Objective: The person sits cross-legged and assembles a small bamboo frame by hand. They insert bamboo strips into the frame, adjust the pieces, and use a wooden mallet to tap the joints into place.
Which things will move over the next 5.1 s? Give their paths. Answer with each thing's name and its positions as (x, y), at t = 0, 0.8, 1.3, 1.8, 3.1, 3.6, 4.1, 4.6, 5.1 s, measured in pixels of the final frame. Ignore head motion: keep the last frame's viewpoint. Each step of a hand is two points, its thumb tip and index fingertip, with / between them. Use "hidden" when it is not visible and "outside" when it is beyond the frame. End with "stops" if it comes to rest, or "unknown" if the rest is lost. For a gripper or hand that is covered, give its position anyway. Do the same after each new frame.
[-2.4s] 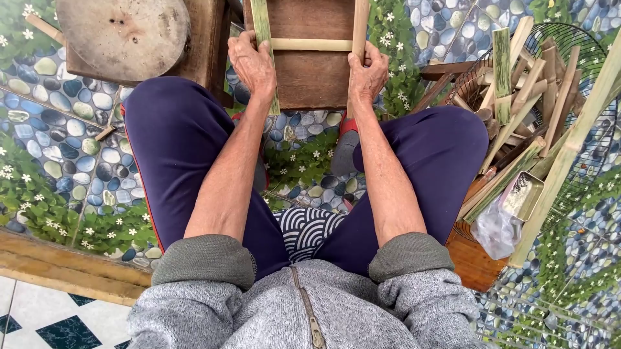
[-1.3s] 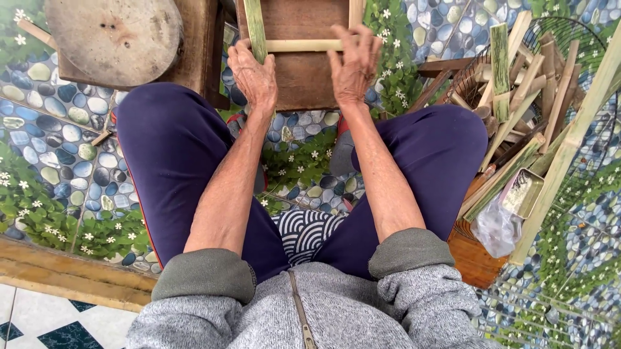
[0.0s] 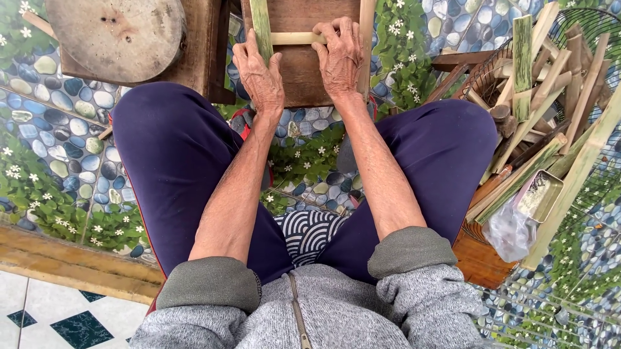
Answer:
short green bamboo piece: (522, 64) (522, 64) (522, 64) (522, 64) (522, 64) (512, 54) outside outside outside
left hand: (277, 54)/(248, 31) (278, 58)/(246, 23) (278, 51)/(270, 22) (263, 64)/(257, 33) (267, 79)/(261, 18) (270, 67)/(253, 12) (262, 75)/(251, 15) (260, 76)/(252, 21) (258, 81)/(253, 22)
right hand: (314, 44)/(317, 32) (313, 43)/(318, 32) (306, 62)/(312, 34) (308, 64)/(315, 33) unknown

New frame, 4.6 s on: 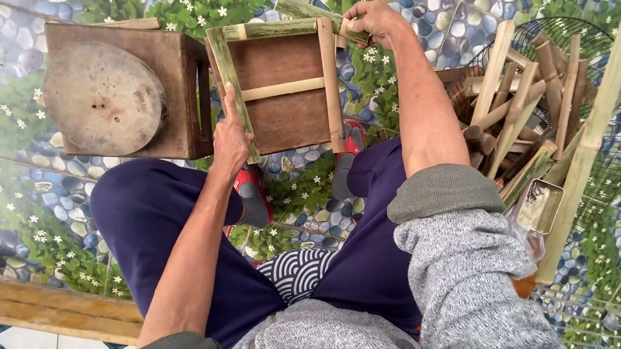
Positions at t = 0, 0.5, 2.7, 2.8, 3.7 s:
short green bamboo piece: (318, 15) (304, 19) (296, 31) stops
left hand: (242, 128)/(227, 84) (242, 132)/(228, 85) (243, 131)/(225, 83) (241, 130)/(228, 84) (253, 137)/(237, 87)

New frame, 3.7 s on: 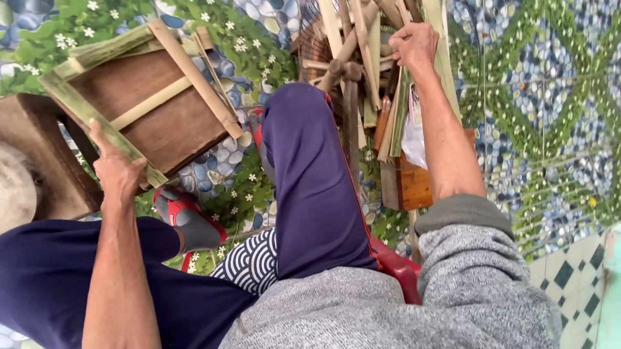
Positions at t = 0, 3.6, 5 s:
bamboo frame: (149, 104) (137, 87) (140, 90)
left hand: (140, 162)/(91, 120) (132, 154)/(83, 112) (128, 149)/(86, 123)
right hand: (392, 40)/(391, 43) (48, 86)/(48, 93) (141, 150)/(131, 139)

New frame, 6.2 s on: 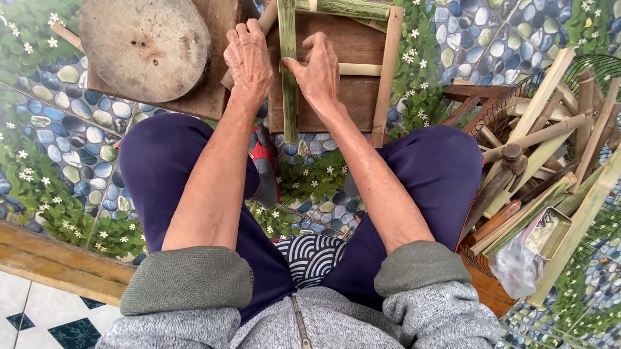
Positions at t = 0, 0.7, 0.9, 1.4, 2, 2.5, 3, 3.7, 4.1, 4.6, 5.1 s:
bamboo frame: (342, 69) (333, 72) (332, 71) (334, 71) (336, 69) (334, 71) (332, 81) (333, 73) (332, 75) (334, 75) (348, 80)
left hand: (259, 59)/(255, 35) (255, 67)/(257, 46) (263, 66)/(256, 50) (256, 62)/(256, 39) (286, 80)/(277, 53) (286, 82)/(273, 54) (296, 102)/(273, 74) (296, 90)/(272, 67) (288, 96)/(275, 61) (283, 99)/(277, 61) (283, 103)/(282, 64)
right hand: (282, 59)/(304, 47) (284, 60)/(299, 49) (279, 63)/(296, 51) (309, 34)/(321, 26) (381, 32)/(407, 13) (388, 36)/(420, 18) (374, 96)/(395, 76) (376, 82)/(388, 65) (374, 81)/(389, 63) (373, 81)/(390, 62) (451, 70)/(465, 62)

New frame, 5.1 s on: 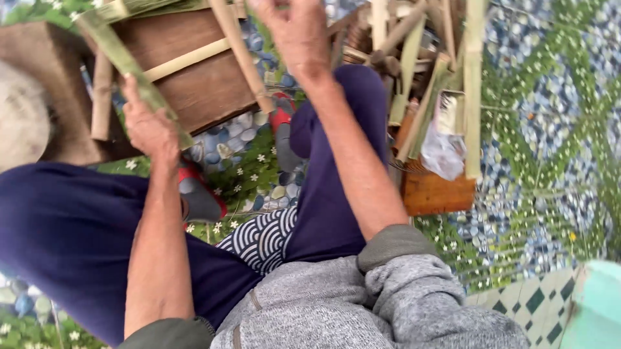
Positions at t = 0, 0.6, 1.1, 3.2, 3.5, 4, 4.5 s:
bamboo frame: (186, 60) (197, 58) (189, 61) (181, 98) stops
left hand: (158, 115)/(129, 78) (157, 112)/(132, 78) (154, 113)/(128, 77) (235, 171)/(238, 157) (197, 151)/(189, 133) (186, 112)/(186, 113) (166, 88)/(161, 96)
right hand: (259, 5)/outside (454, 102)/(455, 97) (456, 96)/(451, 92) unknown

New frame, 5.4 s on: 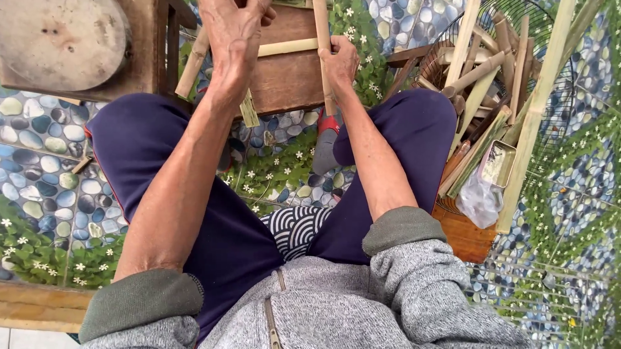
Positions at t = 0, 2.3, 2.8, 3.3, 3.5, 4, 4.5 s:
bamboo frame: (281, 47) (280, 43) (279, 43) (273, 43) (281, 41) (290, 42) (297, 42)
right hand: (323, 51)/(327, 43) (251, 86)/(250, 77) (250, 88)/(248, 78) (248, 89)/(243, 75) (254, 86)/(259, 87) (317, 29)/(341, 4) (323, 31)/(335, 24)

